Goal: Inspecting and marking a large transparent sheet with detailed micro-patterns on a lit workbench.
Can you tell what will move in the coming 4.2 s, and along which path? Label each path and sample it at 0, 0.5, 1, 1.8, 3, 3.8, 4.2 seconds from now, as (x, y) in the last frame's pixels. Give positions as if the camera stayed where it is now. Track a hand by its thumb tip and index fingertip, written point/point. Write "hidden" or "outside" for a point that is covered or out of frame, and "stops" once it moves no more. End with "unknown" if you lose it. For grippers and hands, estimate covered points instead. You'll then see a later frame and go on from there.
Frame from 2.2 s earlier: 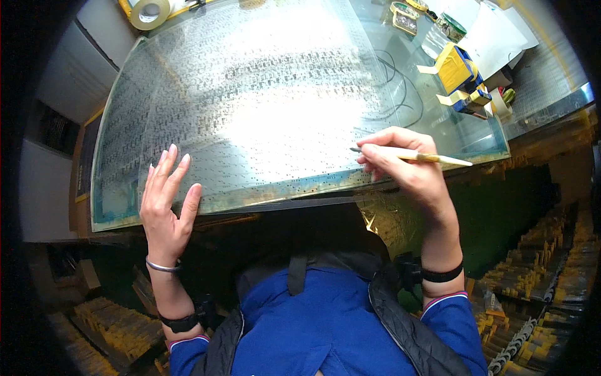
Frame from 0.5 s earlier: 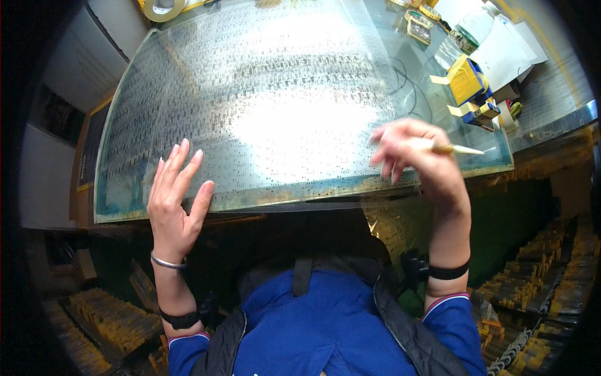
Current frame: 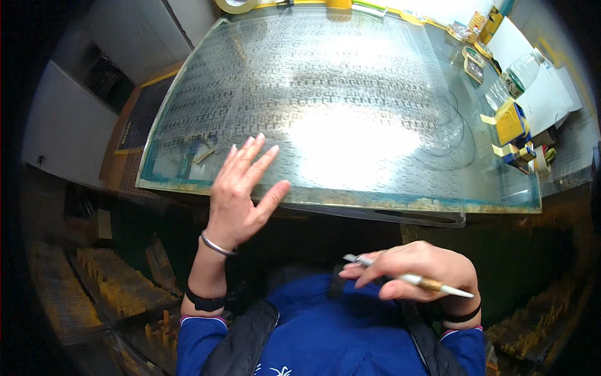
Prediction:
white pen-style craft knife: (411, 278) (442, 205) (418, 197) (411, 172) (378, 172) (368, 190) (428, 167)
left hand: (282, 185)/(275, 147) (259, 205)/(251, 167) (270, 222)/(259, 167) unknown
right hand: (385, 290)/(363, 270) (419, 183)/(417, 166) (392, 188)/(395, 168) (371, 160)/(368, 156) (335, 171)/(331, 168) (328, 194)/(325, 190) (395, 130)/(388, 118)

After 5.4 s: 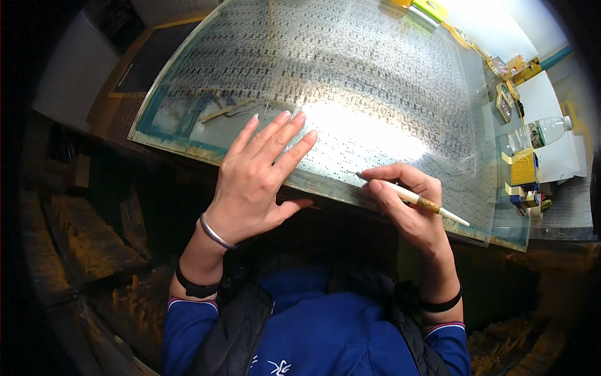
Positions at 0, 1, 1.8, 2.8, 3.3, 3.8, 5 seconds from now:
white pen-style craft knife: (414, 198) (415, 200) (394, 186) (397, 187) (392, 187) (441, 210) (438, 198)
large transparent patterned sheet: (377, 99) (374, 93) (374, 93) (374, 93) (391, 97) (412, 110) (416, 112)
right hand: (372, 187)/(367, 179) (372, 188)/(365, 182) (347, 177)/(339, 170) (348, 185)/(341, 180) (372, 176)/(381, 150) (415, 193)/(390, 169) (400, 183)/(396, 178)

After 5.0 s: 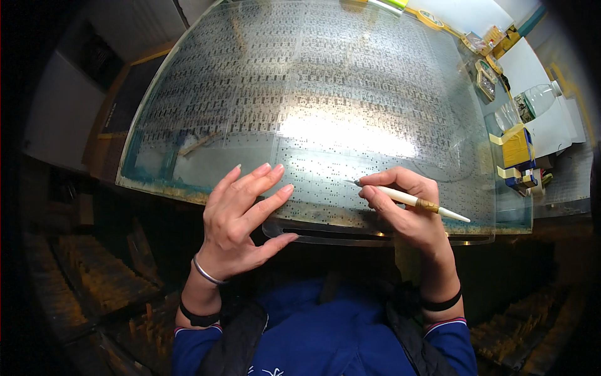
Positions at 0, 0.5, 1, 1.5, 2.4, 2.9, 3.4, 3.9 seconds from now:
white pen-style craft knife: (413, 201) (419, 203) (423, 195) (441, 198) (492, 254) (476, 242) (473, 244) hidden
large transparent patterned sheet: (374, 115) (374, 115) (374, 115) (370, 109) (360, 112) (355, 112) (360, 115) (369, 121)
left hand: (287, 236)/(290, 190) (287, 237)/(289, 190) (287, 237)/(289, 191) (289, 235)/(291, 189) (280, 250)/(280, 208) (347, 284)/(349, 258) (339, 243)/(349, 235) (332, 234)/(344, 240)
right hand: (368, 192)/(365, 188) (371, 201)/(368, 198) (376, 186)/(373, 184) (400, 180)/(385, 177) (482, 228)/(472, 222) (458, 222)/(457, 216) (454, 223)/(456, 219) unknown

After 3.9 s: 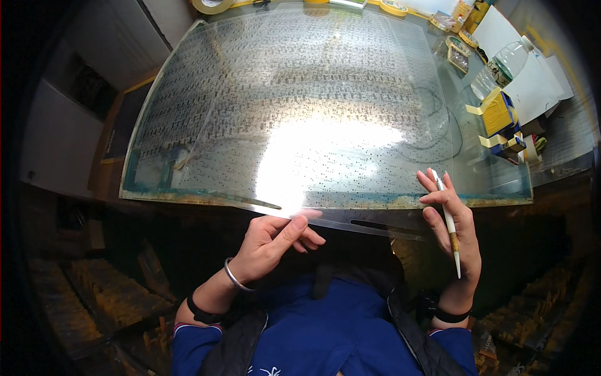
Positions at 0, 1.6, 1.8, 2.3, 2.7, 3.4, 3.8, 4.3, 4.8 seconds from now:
white pen-style craft knife: hidden (404, 198) (404, 195) (401, 194) (402, 198) (400, 193) (399, 201) (413, 183) (411, 180)
left hand: (301, 218)/(319, 226) (295, 203)/(298, 180) (297, 200)/(297, 178) unknown

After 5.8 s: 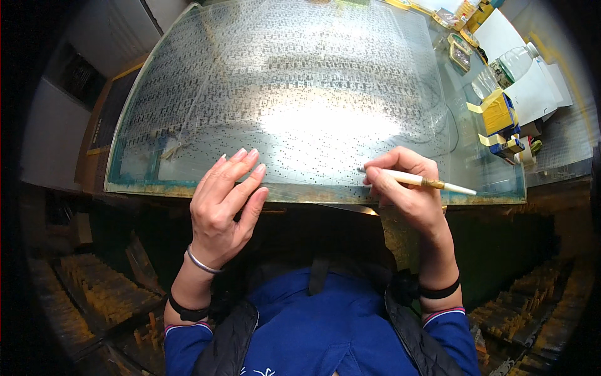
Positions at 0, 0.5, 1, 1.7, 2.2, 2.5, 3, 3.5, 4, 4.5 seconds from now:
white pen-style craft knife: (420, 180) (412, 193) (407, 184) (434, 183) (426, 192) (424, 187) (377, 179) (379, 182) (373, 185) (478, 205)
large transparent patterned sheet: (317, 89) (317, 89) (317, 89) (317, 89) (322, 86) (319, 99) (313, 97) (306, 96) stops
right hand: (369, 176)/(367, 177) (365, 188)/(363, 186) (362, 177)/(360, 174) (393, 171)/(390, 168) (380, 183)/(377, 180) (374, 183)/(369, 176) (332, 169)/(329, 157) (333, 171)/(327, 164) (328, 181)/(324, 176) (461, 187)/(441, 180)

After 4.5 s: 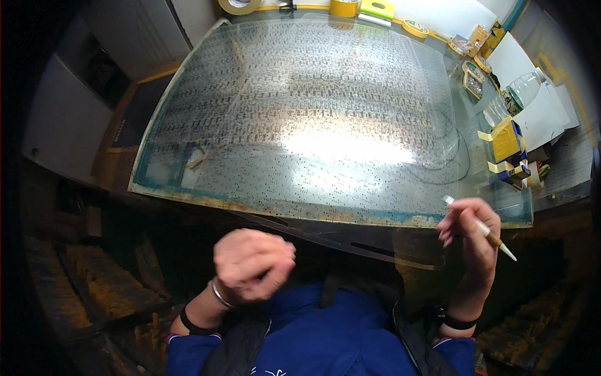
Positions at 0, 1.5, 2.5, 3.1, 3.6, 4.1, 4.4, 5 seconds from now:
white pen-style craft knife: (481, 227) (491, 196) (502, 203) (500, 213) (498, 213) (495, 212) (495, 212) (503, 206)
large transparent patterned sheet: (333, 122) (247, 93) (294, 74) (329, 85) (339, 87) (350, 86) (352, 85) (295, 51)
left hand: (293, 260)/(292, 255) (145, 208)/(157, 191) (126, 211)/(137, 193) (119, 212)/(125, 193) (118, 213)/(123, 192) (117, 213)/(122, 192) (118, 210)/(124, 187) (129, 180)/(141, 155)
right hand: (466, 211)/(449, 205) (491, 167)/(481, 156) (508, 184)/(505, 171) (507, 185)/(505, 172) (504, 186)/(502, 173) (501, 186)/(499, 173) (499, 185)/(499, 171) (506, 179)/(503, 167)

